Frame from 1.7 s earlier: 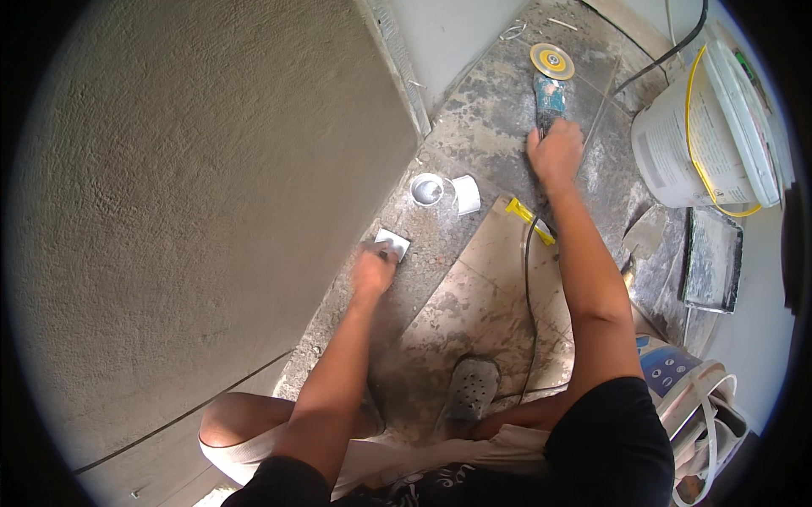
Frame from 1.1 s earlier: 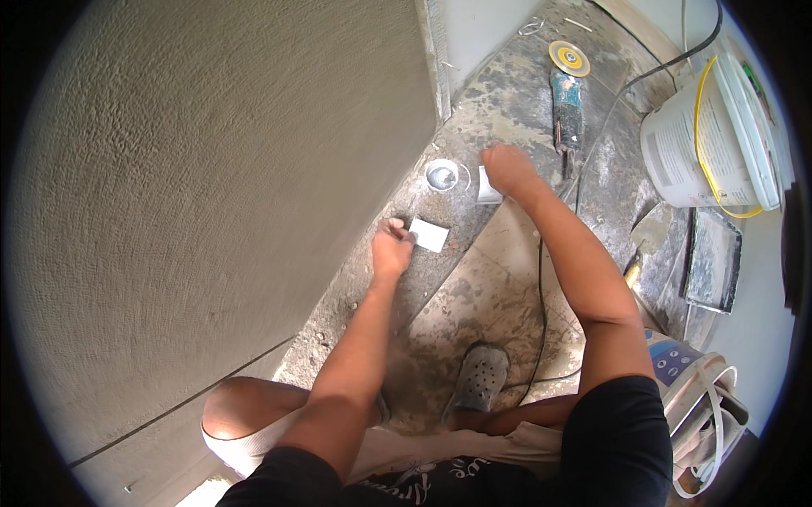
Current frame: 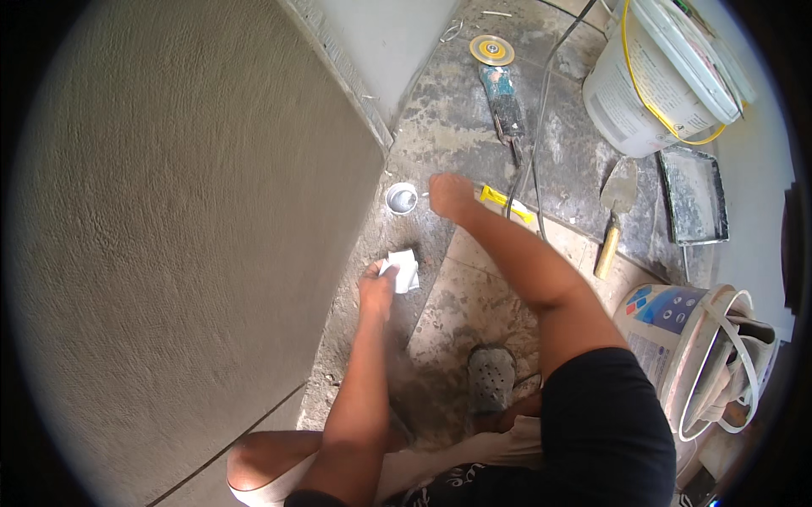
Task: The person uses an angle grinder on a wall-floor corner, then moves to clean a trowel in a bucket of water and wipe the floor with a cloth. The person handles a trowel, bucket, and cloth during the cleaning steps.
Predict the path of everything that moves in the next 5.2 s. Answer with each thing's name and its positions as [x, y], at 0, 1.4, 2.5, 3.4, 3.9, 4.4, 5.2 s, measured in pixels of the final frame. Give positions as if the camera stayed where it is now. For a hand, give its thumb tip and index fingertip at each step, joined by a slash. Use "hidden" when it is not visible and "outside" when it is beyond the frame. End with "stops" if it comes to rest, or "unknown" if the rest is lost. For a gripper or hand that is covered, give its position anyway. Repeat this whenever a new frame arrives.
white plastic pipe piece: [403, 274] [615, 296] [615, 296] [615, 296] [615, 296] [615, 296] hidden
white plastic pipe piece: [398, 265] [638, 271] [638, 271] [638, 271] [638, 271] [638, 271] hidden
left hand: [397, 266]/[393, 262] [549, 286]/[536, 264] [526, 223]/[515, 228] unknown
right hand: [436, 190]/[436, 190] [590, 336]/[595, 322] [531, 430]/[531, 432] outside outside [587, 420]/[581, 419] unknown

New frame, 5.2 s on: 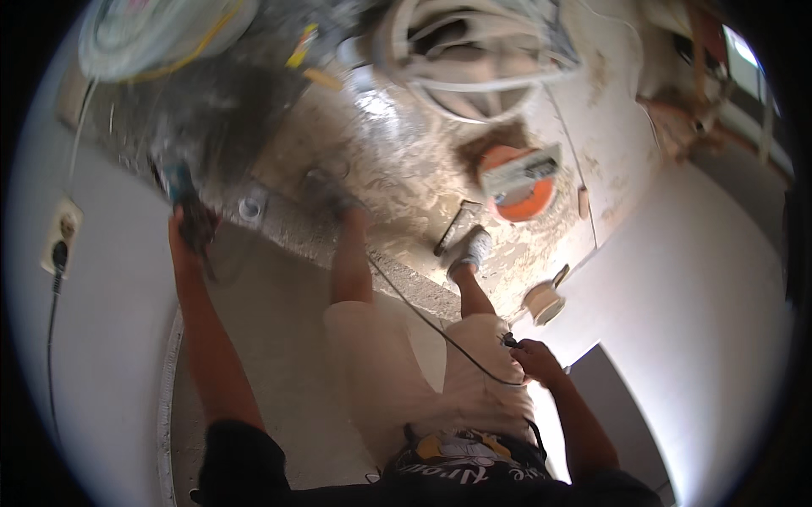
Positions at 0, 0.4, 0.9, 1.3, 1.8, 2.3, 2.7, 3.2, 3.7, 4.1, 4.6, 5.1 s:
teal angle grinder with cord: [184, 196] [402, 323] [651, 310] [675, 287] [675, 269] [705, 266] [703, 252] [720, 233] [739, 194] [743, 169] [732, 148] [724, 165]
left hand: [177, 211]/[194, 203] [382, 372]/[371, 335] [646, 330]/[626, 312] [674, 296]/[659, 280] [677, 268]/[664, 258] [703, 270]/[695, 259] [695, 259]/[690, 247] [709, 241]/[705, 227] [727, 202]/[727, 186] [730, 173]/[734, 161] [724, 139]/[723, 126] [699, 101]/[696, 93]
right hand: [511, 352]/[513, 358] [532, 364]/[529, 370] [535, 375]/[528, 374] [551, 359]/[546, 364] [585, 342]/[584, 345] [647, 314]/[647, 309] [687, 268]/[683, 265] [715, 232]/[708, 224] [733, 189]/[729, 184] [738, 164]/[735, 161] [728, 140]/[726, 139] [718, 160]/[716, 159]

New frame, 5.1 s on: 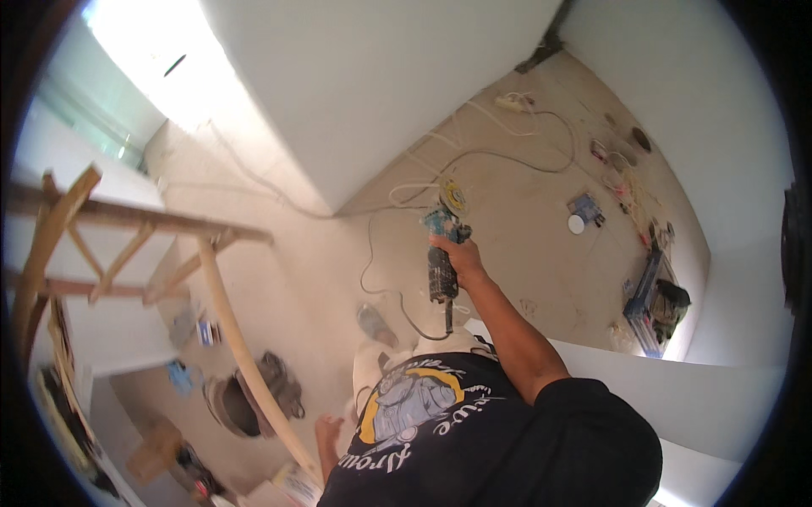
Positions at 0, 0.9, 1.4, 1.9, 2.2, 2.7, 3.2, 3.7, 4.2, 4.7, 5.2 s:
teal angle grinder with cord: [443, 247] [563, 266] [561, 262] [551, 274] [543, 249] [534, 208] [525, 212] [522, 215] [522, 215] hidden hidden
left hand: [340, 418]/[328, 412] [308, 297]/[302, 295] [327, 192]/[328, 188] [340, 200]/[339, 194] [401, 235]/[372, 203] [412, 256]/[396, 195] [393, 215]/[388, 165] [389, 171]/[393, 153] [430, 128]/[429, 128] [472, 363]/[478, 352] [439, 415]/[445, 404]
right hand: [433, 238]/[437, 238] [556, 262]/[559, 269] [550, 259]/[554, 273] [536, 265]/[542, 282] [530, 245]/[534, 262] [522, 205]/[532, 222] [512, 207]/[520, 225] [424, 309]/[394, 307] [283, 284]/[272, 281] [235, 323]/[234, 317] [222, 399]/[220, 395]

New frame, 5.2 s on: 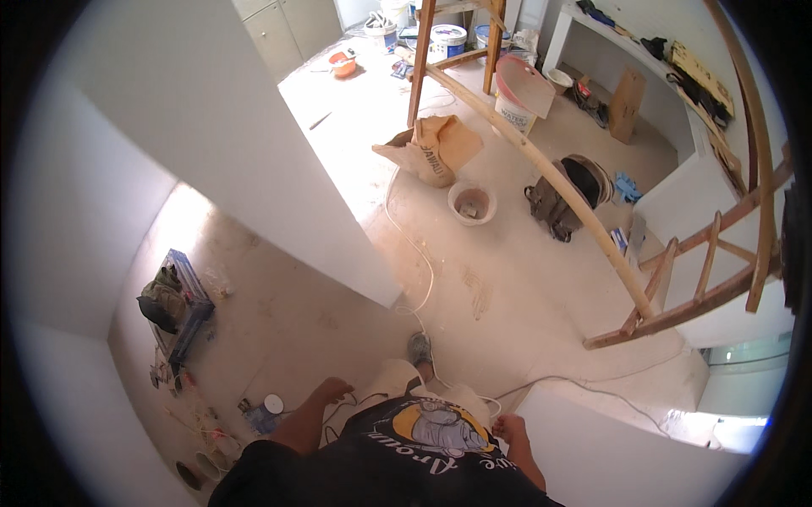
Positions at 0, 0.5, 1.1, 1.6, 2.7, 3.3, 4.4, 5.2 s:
left hand: [350, 390]/[347, 389] [417, 317]/[413, 315] [417, 226]/[408, 234] [398, 264]/[397, 263] [294, 163]/[296, 169] [275, 153]/[277, 157] [230, 152]/[232, 160] [227, 167]/[229, 176]
right hand: [498, 420]/[497, 423] [519, 348]/[518, 347] [565, 207]/[564, 207] [496, 224]/[496, 226] [380, 89]/[381, 90] [338, 82]/[343, 84] [289, 93]/[296, 94] [276, 104]/[287, 103]

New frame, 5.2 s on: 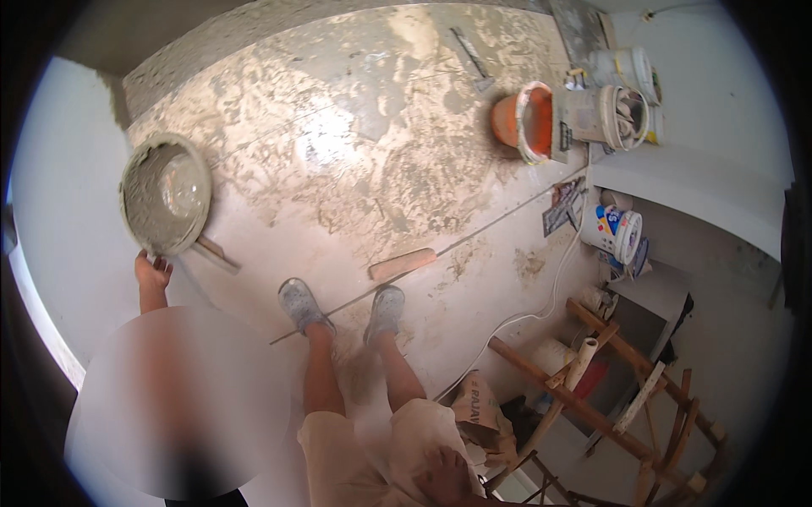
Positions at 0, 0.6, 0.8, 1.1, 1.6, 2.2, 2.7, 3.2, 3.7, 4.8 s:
grey cement bucket: [166, 195] [161, 195] [158, 195] [168, 201] [352, 263] [506, 328] [511, 320] stops
white bucket filled with scraps: [606, 117] [606, 117] [606, 117] [606, 117] [606, 117] [606, 117] [606, 117] [606, 117] [616, 119] [600, 283]
left hand: [143, 251]/[148, 256] [123, 248]/[129, 256] [117, 248]/[123, 252] [113, 204]/[121, 210] [322, 287]/[314, 305] [516, 353]/[502, 350] [502, 315]/[483, 309] [504, 274]/[471, 264] [540, 303]/[511, 299] [537, 285]/[512, 277]
right hand: [419, 475]/[429, 453] [422, 479]/[430, 460] [422, 478]/[429, 457] [423, 472]/[429, 452] [418, 472]/[425, 459] [449, 449]/[453, 440] [493, 404]/[490, 405] [607, 230]/[602, 230] [627, 121]/[625, 121] [612, 318]/[614, 316]

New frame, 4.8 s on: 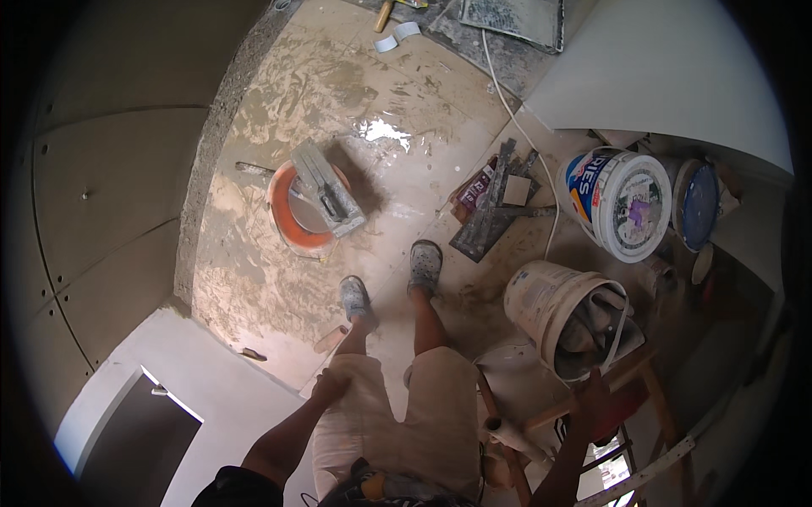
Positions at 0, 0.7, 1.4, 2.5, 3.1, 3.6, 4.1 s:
white bucket filled with scraps: [571, 317] [544, 297] [476, 317] stops
orange water bucket: [308, 205] [308, 205] [316, 202] [316, 283] [333, 280] stops
rectangular plastering trowel: [329, 189] [329, 189] [328, 192] [346, 317] [331, 322] [330, 318] [323, 315]
cement-stained brush: hidden hidden [333, 254] [333, 254] [333, 254] [338, 267] [340, 296]
left hand: [350, 379]/[326, 373] [341, 328]/[336, 321] [311, 252]/[317, 251] [304, 309]/[309, 308] [339, 324]/[348, 316] [333, 324]/[337, 314] [319, 313]/[328, 308]
right hand: [579, 380]/[592, 371] [532, 338]/[538, 337] [341, 192]/[349, 188] [370, 314]/[357, 318] [348, 333]/[355, 333] [331, 258]/[343, 253] [358, 312]/[364, 302]

